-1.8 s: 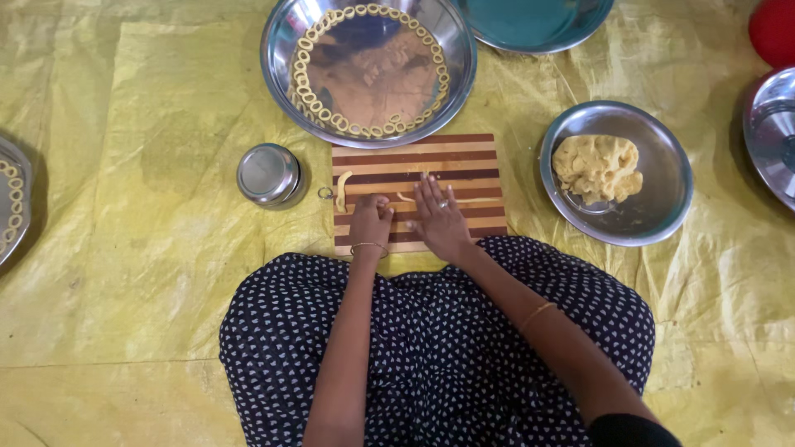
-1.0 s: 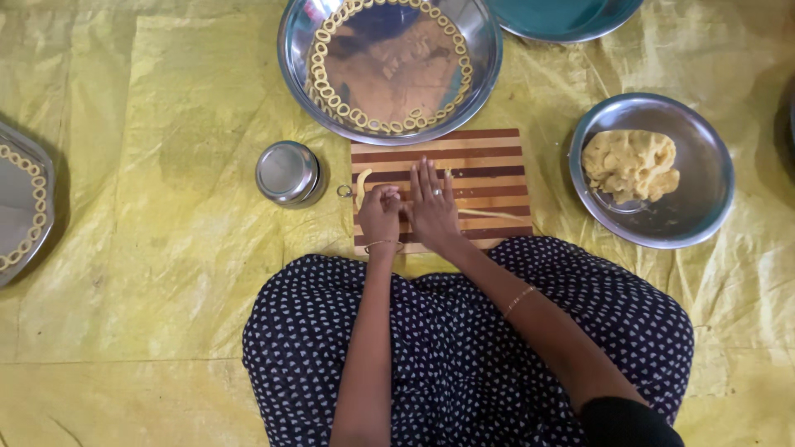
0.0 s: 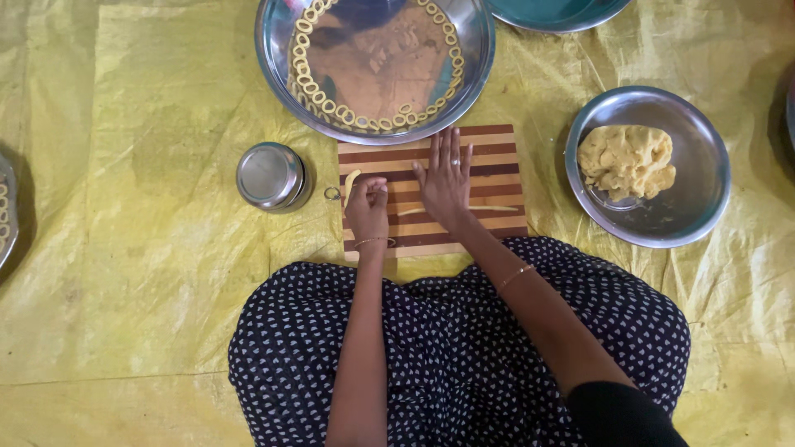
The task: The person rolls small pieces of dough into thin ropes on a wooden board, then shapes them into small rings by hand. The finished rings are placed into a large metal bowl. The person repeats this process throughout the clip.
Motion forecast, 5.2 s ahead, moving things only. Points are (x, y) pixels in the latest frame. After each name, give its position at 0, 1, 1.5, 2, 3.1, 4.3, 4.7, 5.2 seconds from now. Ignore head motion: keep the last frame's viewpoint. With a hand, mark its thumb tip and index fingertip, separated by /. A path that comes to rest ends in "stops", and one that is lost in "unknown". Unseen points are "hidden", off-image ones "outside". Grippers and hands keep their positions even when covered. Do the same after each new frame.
long thin dough rope: (457, 207) (453, 211) (459, 230) (455, 232) (440, 219) (442, 236) (447, 223) (453, 228)
left hand: (385, 188)/(384, 183) (384, 186)/(383, 181) (387, 186)/(385, 181) (385, 186)/(385, 181) (374, 185)/(373, 176) (357, 188)/(356, 182) (373, 212)/(381, 203) (386, 222)/(387, 218)
right hand: (415, 161)/(439, 132) (418, 154)/(441, 126) (405, 186)/(424, 151) (398, 206)/(413, 170) (379, 187)/(384, 148) (374, 240)/(371, 199) (446, 230)/(469, 189) (475, 243)/(474, 227)

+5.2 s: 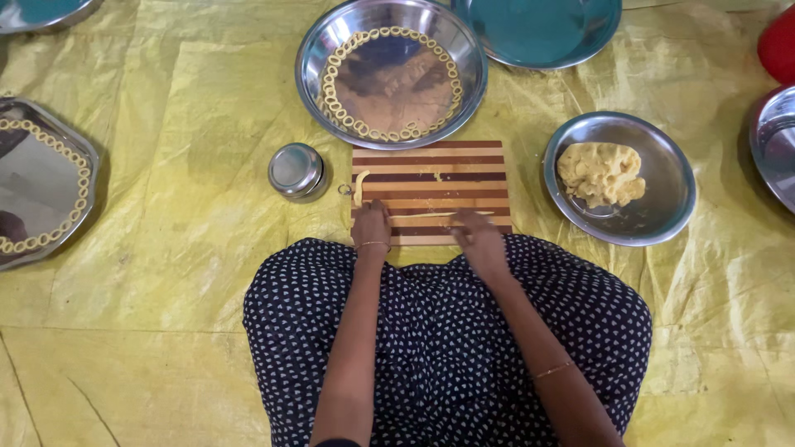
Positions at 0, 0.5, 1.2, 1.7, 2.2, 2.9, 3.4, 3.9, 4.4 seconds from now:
long thin dough rope: (435, 215) (443, 213) (450, 207) (448, 206) (452, 207) (455, 206) (455, 206) (468, 207) (462, 208)
left hand: (382, 217)/(383, 213) (397, 215)/(394, 208) (414, 216)/(417, 212) (408, 202)/(410, 201) (419, 207)/(419, 202) (423, 210)/(423, 203) (424, 209)/(422, 206) (409, 193)/(410, 191) (410, 191)/(411, 186)
right hand: (455, 230)/(455, 216) (429, 228)/(425, 210) (431, 209)/(430, 203) (431, 209)/(431, 204) (426, 214)/(433, 200) (428, 212)/(435, 197) (428, 213)/(435, 196) (429, 216)/(421, 211) (423, 221)/(420, 211)

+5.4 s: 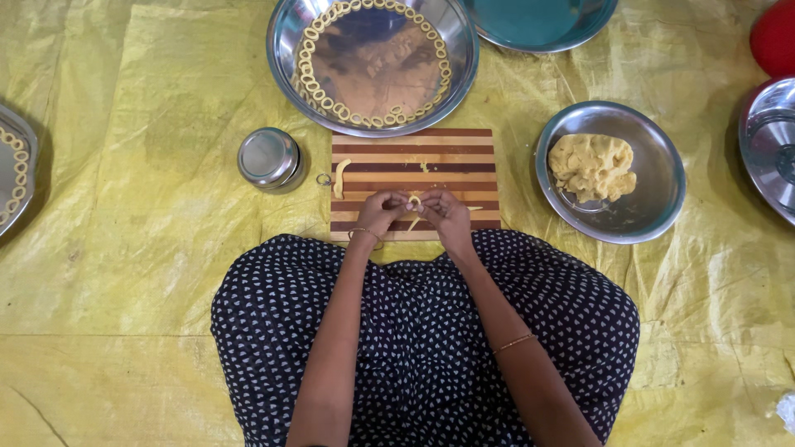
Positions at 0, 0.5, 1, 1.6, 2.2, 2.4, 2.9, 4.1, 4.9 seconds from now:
small dough ring: (415, 202) (415, 203) (412, 205) (412, 206) (410, 209) (418, 206) (414, 109) (417, 115) (417, 115)
left hand: (412, 208)/(410, 202) (412, 206)/(408, 198) (409, 205)/(408, 200) (406, 202)/(407, 201) (407, 199)/(404, 200) (401, 189)/(396, 197) (396, 180)/(397, 180) (394, 185)/(396, 186) (443, 170)/(439, 168)
right hand: (420, 209)/(420, 197) (420, 209)/(419, 199) (416, 210)/(417, 201) (417, 211)/(418, 203) (416, 212)/(417, 204) (424, 209)/(424, 202) (423, 106)/(417, 101) (432, 177)/(422, 166) (525, 254)/(514, 243)

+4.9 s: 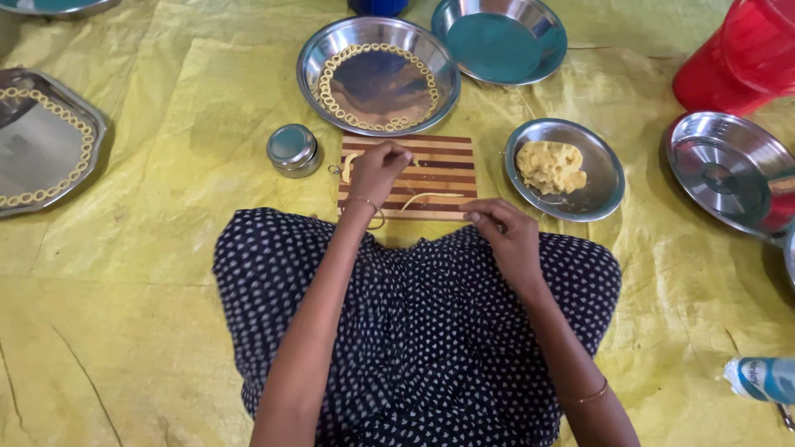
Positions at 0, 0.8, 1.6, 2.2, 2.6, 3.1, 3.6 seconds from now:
striped wooden cutting board: (407, 178) (412, 193) (412, 202) stops
long thin dough rope: (430, 194) (430, 194) (430, 194) (436, 213) (422, 200) (436, 222) (416, 199)
left hand: (411, 155)/(409, 155) (348, 228)/(331, 230) (351, 232)/(339, 235) (400, 250)/(377, 204) stops
right hand: (473, 217)/(465, 208) (482, 227)/(495, 217) (482, 237)/(490, 238) (391, 201)/(398, 174) (380, 171)/(391, 146) (394, 217)/(404, 191) (371, 167)/(386, 148)

